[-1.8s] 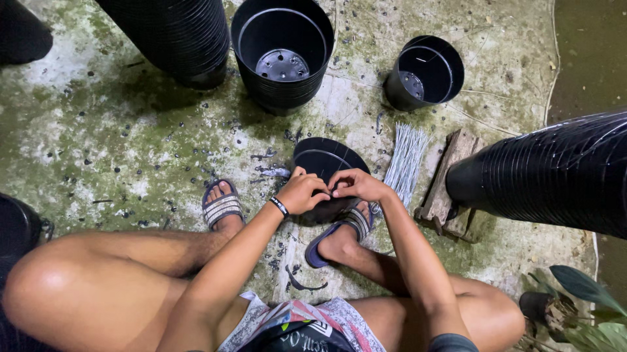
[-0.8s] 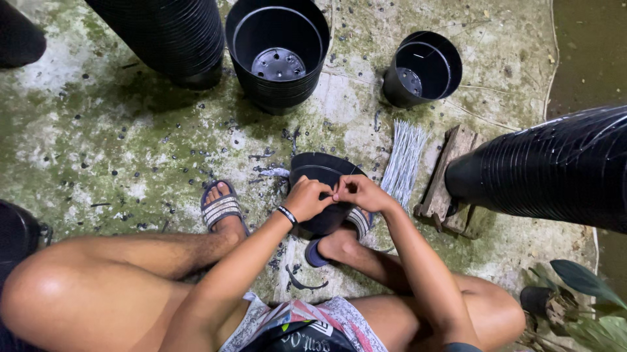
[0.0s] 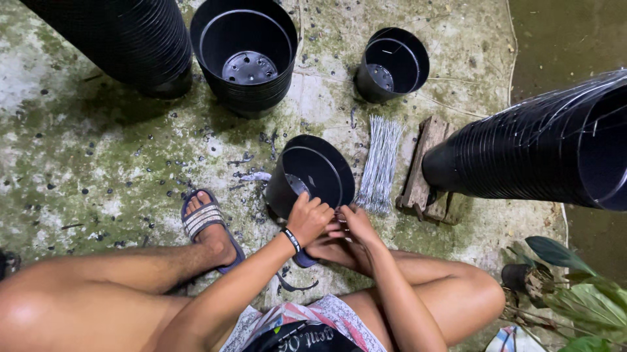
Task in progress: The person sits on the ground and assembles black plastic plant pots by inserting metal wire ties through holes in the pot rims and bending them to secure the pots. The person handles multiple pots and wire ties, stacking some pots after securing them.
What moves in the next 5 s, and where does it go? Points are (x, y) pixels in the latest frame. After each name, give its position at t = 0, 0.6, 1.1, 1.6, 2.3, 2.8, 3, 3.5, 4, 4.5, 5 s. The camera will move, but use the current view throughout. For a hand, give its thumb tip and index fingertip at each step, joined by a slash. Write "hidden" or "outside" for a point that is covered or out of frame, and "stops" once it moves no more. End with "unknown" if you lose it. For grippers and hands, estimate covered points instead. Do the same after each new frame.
black plastic pot with wire hanger: (311, 178) (311, 167) (332, 184) (317, 192) (300, 199) (370, 113) (413, 64) (414, 25) (424, 19) (389, 56) (394, 64)
left hand: (328, 216)/(324, 219) (330, 216)/(325, 217) (319, 211)/(316, 203) (320, 131)/(322, 109) (278, 66)/(285, 89) (304, 91)/(292, 60) (269, 102)/(250, 73) (262, 100)/(251, 77) (262, 102)/(251, 78) (261, 100)/(250, 75) (251, 86)/(255, 82)
right hand: (342, 208)/(344, 205) (336, 202)/(335, 199) (366, 210)/(380, 183) (326, 235)/(325, 228) (310, 254)/(308, 247) (363, 165)/(359, 160) (395, 111)/(390, 101) (400, 58)/(404, 48) (401, 57)/(404, 48) (374, 85)/(373, 80) (370, 110)/(380, 94)

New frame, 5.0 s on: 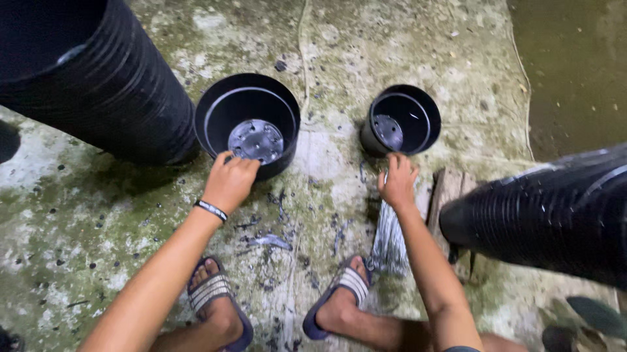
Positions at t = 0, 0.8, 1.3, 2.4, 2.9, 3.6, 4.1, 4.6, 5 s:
black plastic pot: (248, 124) (243, 121) (264, 244) (299, 250) (277, 227) (281, 258) (286, 278) (297, 227) (307, 240)
small awl piercing tool: hidden hidden (437, 273) (371, 259) (381, 263) (339, 264) (350, 265) (381, 248) (391, 215)
left hand: (250, 170)/(255, 165) (238, 184)/(238, 179) (233, 257)/(240, 243) (280, 293)/(272, 260) (281, 280)/(272, 255) (276, 296)/(270, 271) (273, 294)/(269, 266) (235, 265)/(238, 238) (252, 293)/(243, 258)
right hand: (382, 173)/(391, 155) (326, 257)/(329, 242) (434, 279)/(439, 271) (350, 265)/(355, 259) (385, 251)/(376, 215) (314, 265)/(319, 260) (324, 265)/(317, 255) (359, 247)/(355, 245) (393, 214)/(380, 198)

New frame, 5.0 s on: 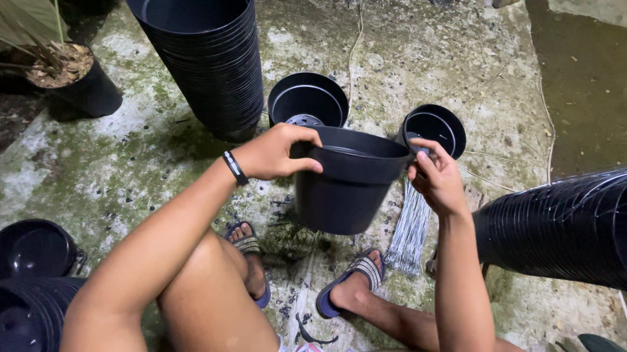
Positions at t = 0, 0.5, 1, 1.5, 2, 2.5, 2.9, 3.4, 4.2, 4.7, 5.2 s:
black plastic pot: (348, 179) (331, 168) (323, 194) (323, 196) (337, 169) (332, 160) (329, 162) (327, 105) (331, 96) (334, 97) (353, 93)
small awl piercing tool: (419, 156) (379, 184) (421, 193) (403, 190) (381, 175) (357, 177) (354, 176) (355, 180) (357, 179) (355, 179) (354, 166)
left hand: (319, 171)/(316, 151) (325, 169)/(321, 148) (288, 154)/(289, 142) (290, 159)/(291, 145) (342, 183)/(339, 164) (337, 175)/(335, 159) (335, 174)/(332, 159) (337, 177)/(335, 181) (341, 183)/(337, 186) (340, 181)/(336, 182) (340, 161)/(343, 159)
right hand: (421, 155)/(412, 144) (354, 184)/(385, 136) (397, 188)/(428, 150) (381, 186)/(384, 173) (361, 173)/(367, 167) (354, 180)/(360, 149) (352, 179)/(358, 149) (353, 176)/(359, 164) (352, 184)/(360, 170) (351, 179)/(357, 171) (352, 166)/(362, 160)

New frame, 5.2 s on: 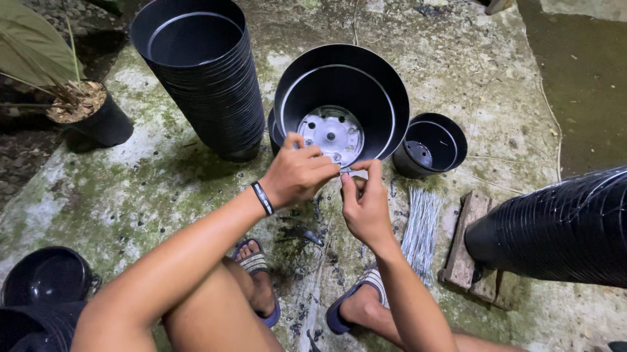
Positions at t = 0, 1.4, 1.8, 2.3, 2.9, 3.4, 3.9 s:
black plastic pot: (340, 109) (335, 123) (309, 102) (328, 126) (370, 185) (329, 193) (341, 188)
small awl piercing tool: (347, 177) (347, 185) (351, 190) (386, 170) (427, 153) (377, 186) (396, 200)
left hand: (333, 174)/(335, 171) (329, 175)/(327, 166) (322, 158)/(316, 152) (352, 192)/(362, 175) (310, 199)/(318, 195) (329, 202)/(330, 188) (317, 192)/(322, 180)
right hand: (345, 177)/(354, 171) (344, 192)/(346, 188) (348, 198)/(348, 191) (376, 166)/(383, 171) (413, 154)/(411, 148) (373, 192)/(376, 162) (393, 195)/(397, 171)

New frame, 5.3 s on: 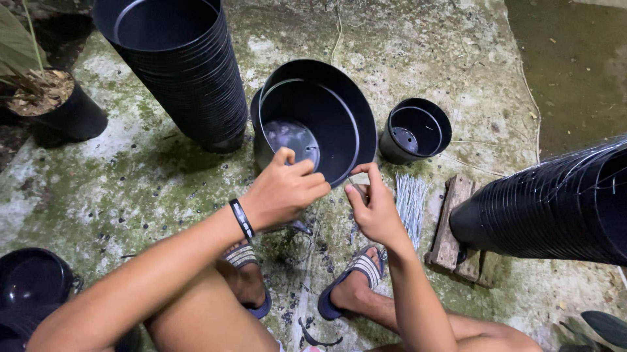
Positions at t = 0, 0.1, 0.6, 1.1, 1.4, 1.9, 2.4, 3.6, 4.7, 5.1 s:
black plastic pot: (315, 124) (313, 129) (312, 128) (314, 118) (312, 123) (350, 157) (352, 155) (312, 130) (318, 147) (317, 147)
small awl piercing tool: (357, 188) (356, 188) (357, 189) (355, 180) (357, 175) (411, 179) (415, 177) (450, 180) (347, 184) (345, 183)
left hand: (313, 193)/(320, 191) (314, 200)/(320, 200) (324, 199)/(325, 199) (310, 178)/(315, 173) (315, 178)/(322, 170) (280, 191)/(299, 163) (304, 177)/(307, 179) (284, 177)/(292, 175) (295, 186)/(304, 168) (294, 186)/(302, 169)
right hand: (348, 188)/(354, 175) (346, 187)/(349, 176) (349, 188)/(353, 179) (347, 178)/(357, 173) (353, 173)/(352, 174) (412, 179)/(412, 176) (409, 178)/(410, 170) (443, 181)/(447, 155) (343, 186)/(352, 155) (341, 186)/(351, 154)

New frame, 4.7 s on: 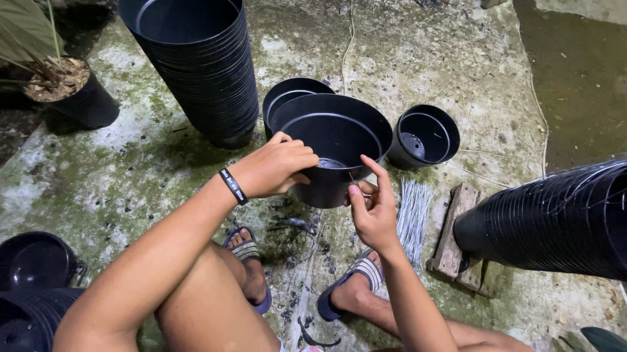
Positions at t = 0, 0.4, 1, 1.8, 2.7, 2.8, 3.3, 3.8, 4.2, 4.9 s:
black plastic pot: (329, 148) (328, 147) (326, 145) (327, 131) (326, 131) (326, 129) (322, 137) (323, 95) (325, 101) (321, 97)
small awl piercing tool: (356, 186) (354, 185) (352, 183) (353, 185) (349, 184) (348, 183) (342, 180) (348, 172) (350, 181) (348, 178)
left hand: (304, 186)/(314, 168) (303, 185)/(312, 169) (302, 185)/(312, 169) (302, 177)/(307, 169) (305, 179)/(308, 171) (305, 179)/(314, 168) (329, 177)/(322, 169) (332, 174)/(330, 176) (331, 183)/(328, 185) (330, 180)/(327, 183)
right hand: (351, 188)/(362, 157) (349, 187)/(361, 156) (348, 188)/(359, 157) (348, 187)/(362, 157) (345, 187)/(355, 159) (345, 185)/(353, 163) (339, 183)/(348, 164) (344, 178)/(353, 164) (346, 183)/(353, 171) (342, 179)/(350, 169)

